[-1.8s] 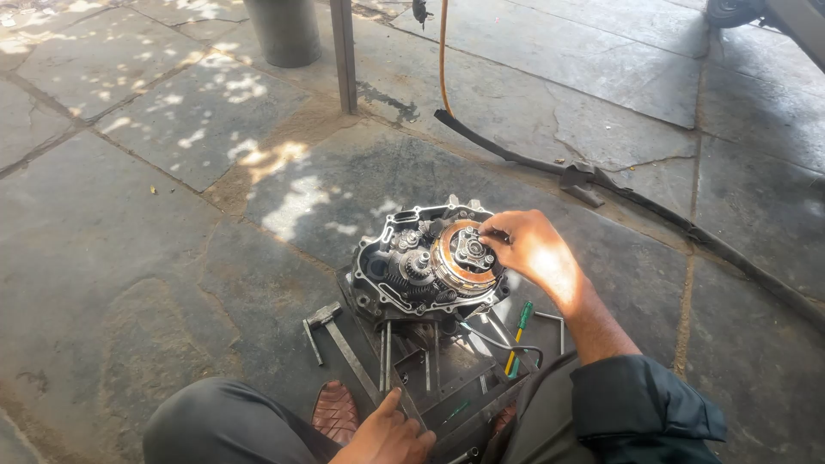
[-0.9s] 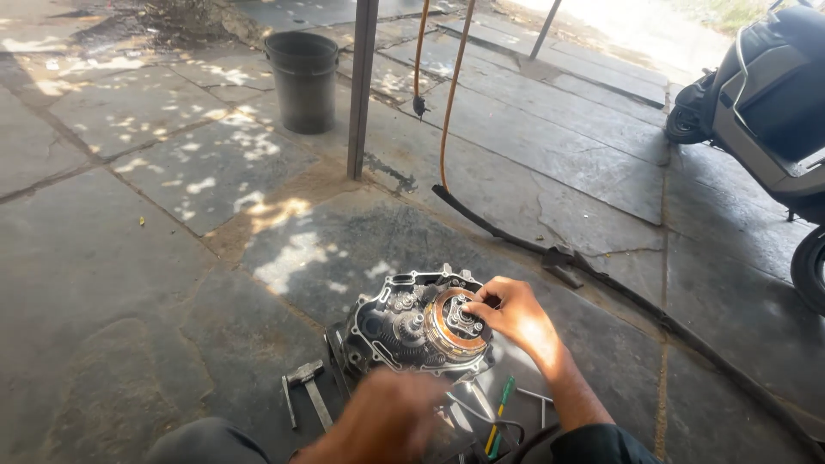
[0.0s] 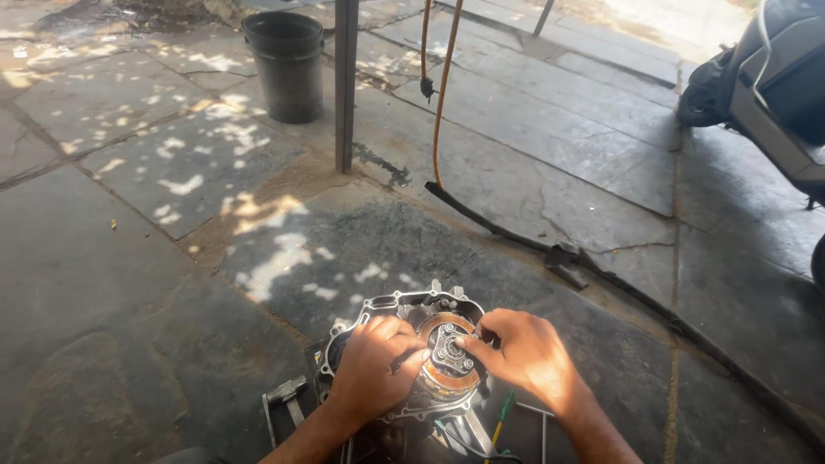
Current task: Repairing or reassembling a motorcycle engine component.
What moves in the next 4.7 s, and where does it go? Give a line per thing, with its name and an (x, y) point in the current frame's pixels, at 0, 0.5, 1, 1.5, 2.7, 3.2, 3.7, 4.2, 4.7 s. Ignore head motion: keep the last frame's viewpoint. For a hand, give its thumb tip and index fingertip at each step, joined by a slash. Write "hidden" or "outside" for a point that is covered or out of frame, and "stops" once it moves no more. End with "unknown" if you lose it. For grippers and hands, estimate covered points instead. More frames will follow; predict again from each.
right hand: (465, 339)/(483, 337) (462, 346)/(468, 331) (455, 341)/(464, 330) (462, 346)/(462, 326) (461, 340)/(469, 328) (465, 340)/(468, 323) (464, 340)/(470, 332) (469, 340)/(467, 325) (462, 343)/(464, 322)

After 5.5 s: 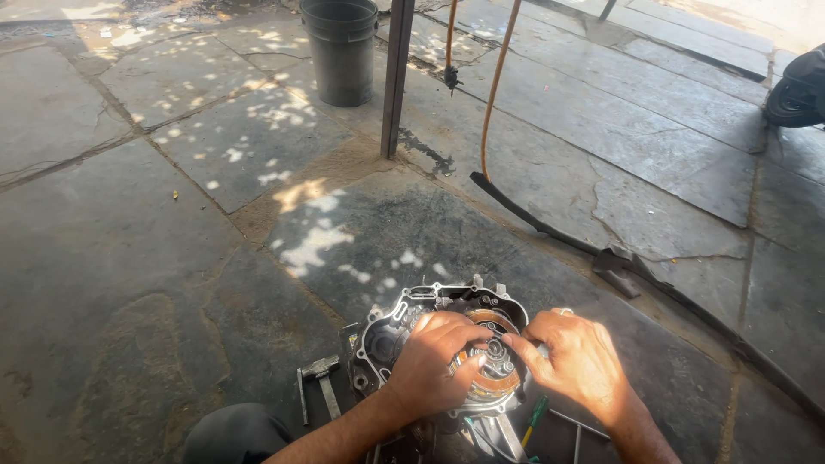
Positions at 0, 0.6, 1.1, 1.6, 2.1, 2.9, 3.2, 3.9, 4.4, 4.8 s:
right hand: (510, 342)/(527, 342) (515, 336)/(532, 341) (517, 345)/(523, 335) (512, 342)/(522, 336) (510, 340)/(510, 321) (515, 338)/(515, 315) (515, 334)/(520, 316) stops

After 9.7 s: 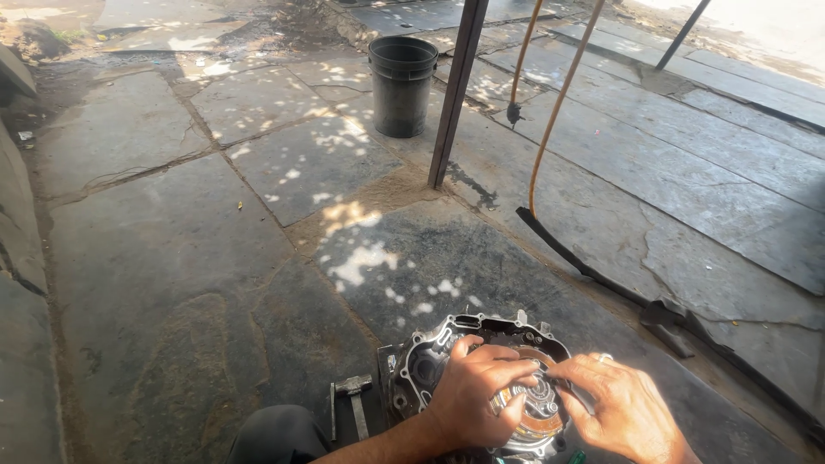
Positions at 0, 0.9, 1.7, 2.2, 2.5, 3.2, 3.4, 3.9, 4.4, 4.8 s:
left hand: (520, 399)/(533, 368) (517, 400)/(531, 378) (522, 398)/(531, 378) (518, 398)/(529, 378) (524, 400)/(527, 374) (518, 396)/(528, 372) (522, 399)/(528, 373) (521, 395)/(527, 370) (541, 384)/(535, 355) (537, 374)/(536, 361)
right hand: (563, 394)/(553, 366) (561, 392)/(560, 376) (563, 393)/(557, 376) (559, 391)/(558, 377) (558, 390)/(560, 376) (556, 417)/(563, 406) (545, 407)/(560, 408) (544, 413)/(554, 402) stops

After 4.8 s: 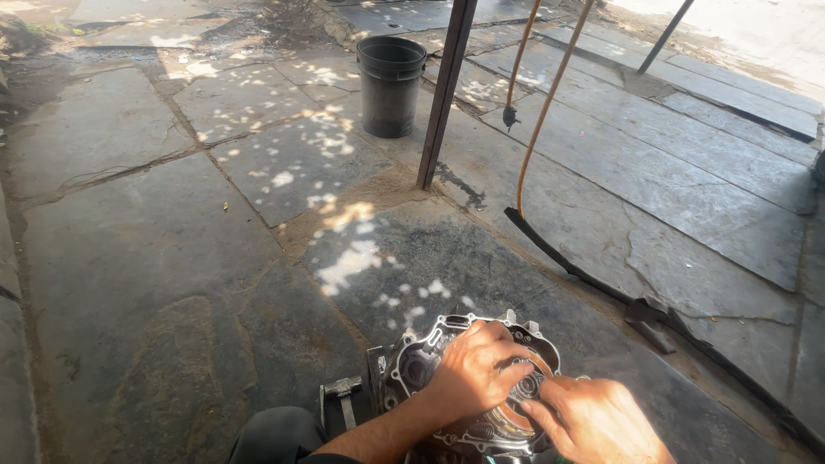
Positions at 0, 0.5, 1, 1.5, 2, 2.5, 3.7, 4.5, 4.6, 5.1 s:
left hand: (527, 370)/(526, 357) (527, 369)/(521, 356) (526, 369)/(524, 357) (526, 368)/(527, 355) (530, 369)/(529, 354) (524, 369)/(527, 351) (540, 417)/(535, 407) (548, 425)/(536, 408) (547, 421)/(535, 408) (541, 418)/(534, 408)
right hand: (535, 413)/(545, 399) (538, 413)/(546, 400) (542, 413)/(546, 397) (537, 411)/(546, 397) (542, 407)/(550, 398) (544, 414)/(551, 402) (531, 371)/(523, 354) (536, 373)/(536, 356) (535, 374)/(532, 355) (535, 367)/(533, 344)

